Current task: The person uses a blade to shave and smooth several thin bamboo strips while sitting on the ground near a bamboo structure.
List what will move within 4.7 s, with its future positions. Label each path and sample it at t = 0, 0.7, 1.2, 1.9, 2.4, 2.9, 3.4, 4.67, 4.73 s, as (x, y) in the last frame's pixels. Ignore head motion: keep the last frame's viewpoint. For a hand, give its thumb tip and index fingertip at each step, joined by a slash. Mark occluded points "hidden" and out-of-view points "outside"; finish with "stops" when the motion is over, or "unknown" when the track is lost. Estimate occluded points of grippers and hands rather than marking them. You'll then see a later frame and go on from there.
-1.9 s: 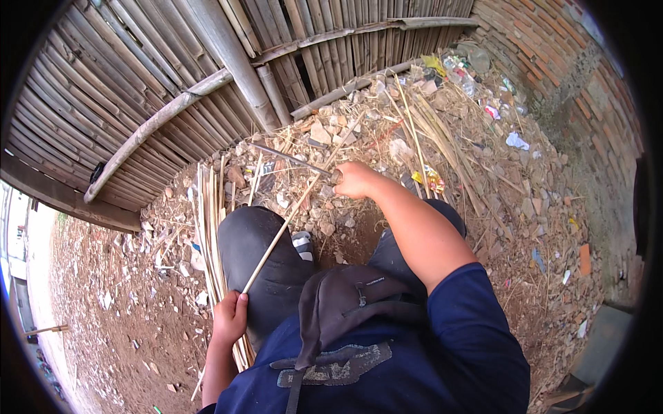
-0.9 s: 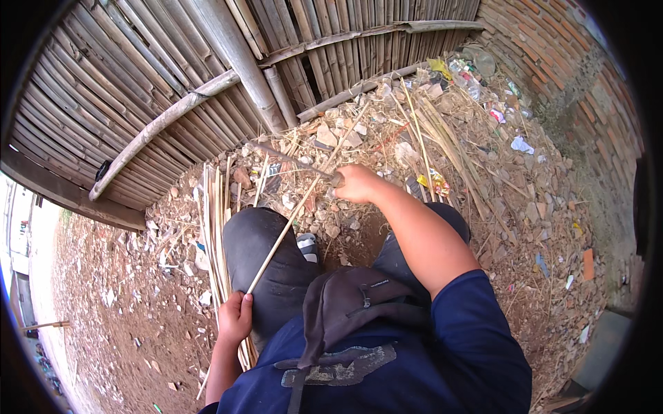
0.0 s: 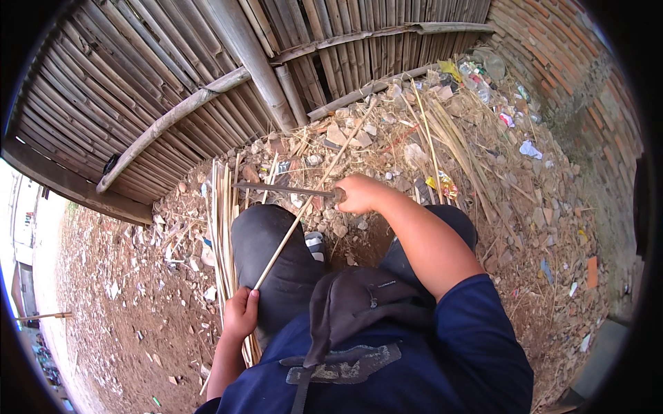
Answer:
machete with wooden handle: (296, 190) (286, 210) (284, 209) (308, 170) (310, 167) (316, 160) (315, 157) (292, 191) (288, 198)
right hand: (338, 207)/(341, 202) (338, 209)/(338, 204) (336, 211)/(337, 204) (345, 196)/(349, 188) (345, 199)/(347, 192) (346, 193)/(350, 183) (348, 187)/(350, 179) (337, 207)/(339, 199) (336, 211)/(337, 202)

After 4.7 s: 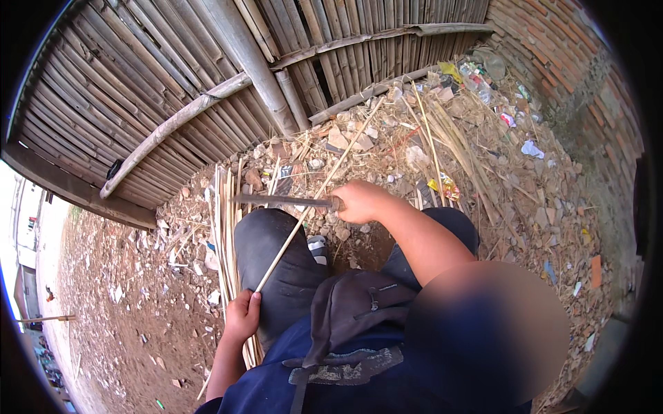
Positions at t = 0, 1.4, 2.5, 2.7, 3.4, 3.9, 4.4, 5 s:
machete with wooden handle: (293, 201) (313, 172) (309, 176) (307, 193) (319, 165) (322, 161) (318, 166) (294, 204)
right hand: (341, 214)/(342, 206) (351, 201)/(354, 191) (349, 203)/(355, 195) (348, 210)/(351, 200) (350, 196)/(357, 184) (351, 194)/(357, 184) (349, 198)/(354, 187) (342, 216)/(342, 206)

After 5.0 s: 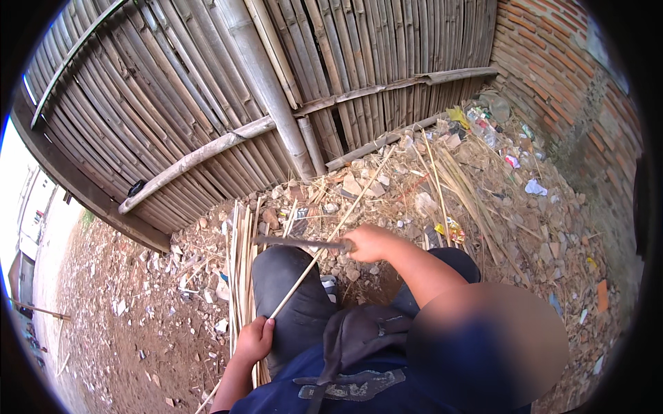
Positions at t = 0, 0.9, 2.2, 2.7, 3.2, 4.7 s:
machete with wooden handle: (310, 243) (317, 228) (318, 226) (311, 244) (309, 251) (314, 244)

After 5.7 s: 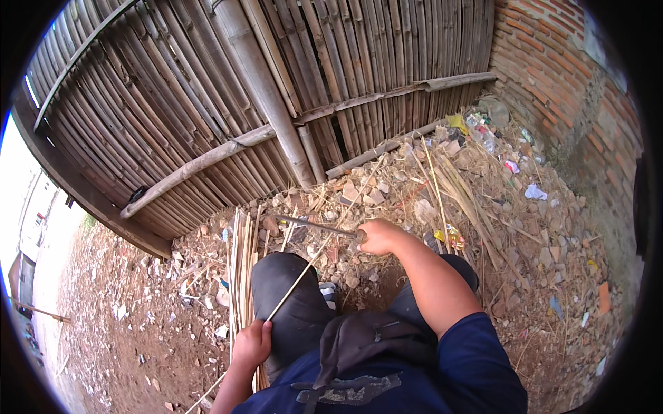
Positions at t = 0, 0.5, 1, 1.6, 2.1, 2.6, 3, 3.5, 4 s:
machete with wooden handle: (323, 228) (327, 222) (330, 221) (319, 226) (325, 225) (325, 217) (332, 213) (321, 234) (319, 235)

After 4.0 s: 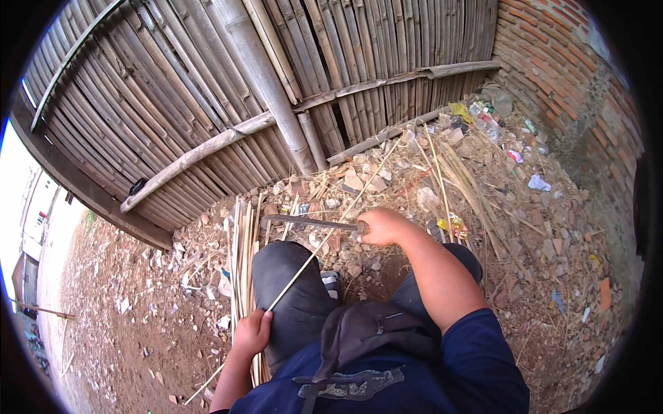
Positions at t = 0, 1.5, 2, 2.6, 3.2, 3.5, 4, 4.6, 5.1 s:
machete with wooden handle: (322, 223) (336, 201) (337, 200) (334, 204) (332, 205) (333, 205) (325, 211) (331, 204) (361, 176)
right hand: (363, 240)/(364, 228) (368, 226)/(371, 213) (370, 226)/(375, 213) (369, 228)/(371, 212) (369, 229)/(370, 214) (370, 230)/(371, 214) (367, 232)/(366, 218) (369, 227)/(370, 212) (386, 210)/(391, 197)

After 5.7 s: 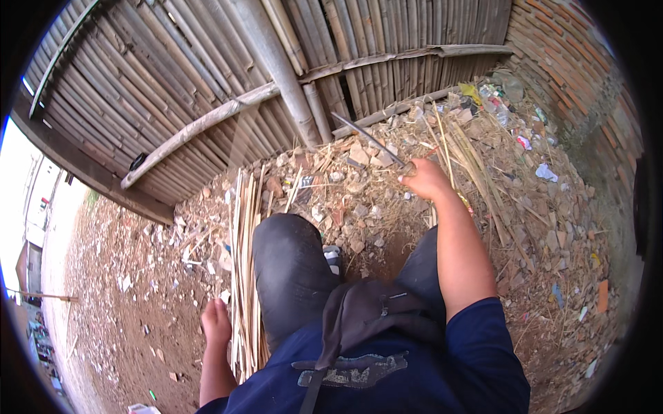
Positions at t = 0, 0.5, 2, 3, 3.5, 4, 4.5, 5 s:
machete with wooden handle: (376, 143) (381, 160) (457, 253) (445, 250) (440, 227) (455, 233) (543, 201) (595, 207)
thin bamboo strip: (227, 243) (242, 281) hidden hidden hidden hidden hidden hidden
flat pale bamboo strip: (451, 178) (451, 178) (451, 178) (451, 178) (494, 215) (510, 188) (535, 177) (428, 197)
left hand: (218, 298)/(222, 312) (245, 325)/(246, 333) (253, 313)/(248, 314) (238, 326)/(235, 328) (238, 328)/(236, 331) (238, 321)/(239, 325) (247, 222)/(246, 220) (328, 191)/(323, 137)
right hand: (403, 180)/(411, 169) (404, 191)/(411, 175) (456, 291)/(463, 291) (447, 287)/(454, 285) (442, 256)/(447, 254) (462, 261)/(467, 255) (525, 250)/(527, 243) (561, 288)/(560, 276)

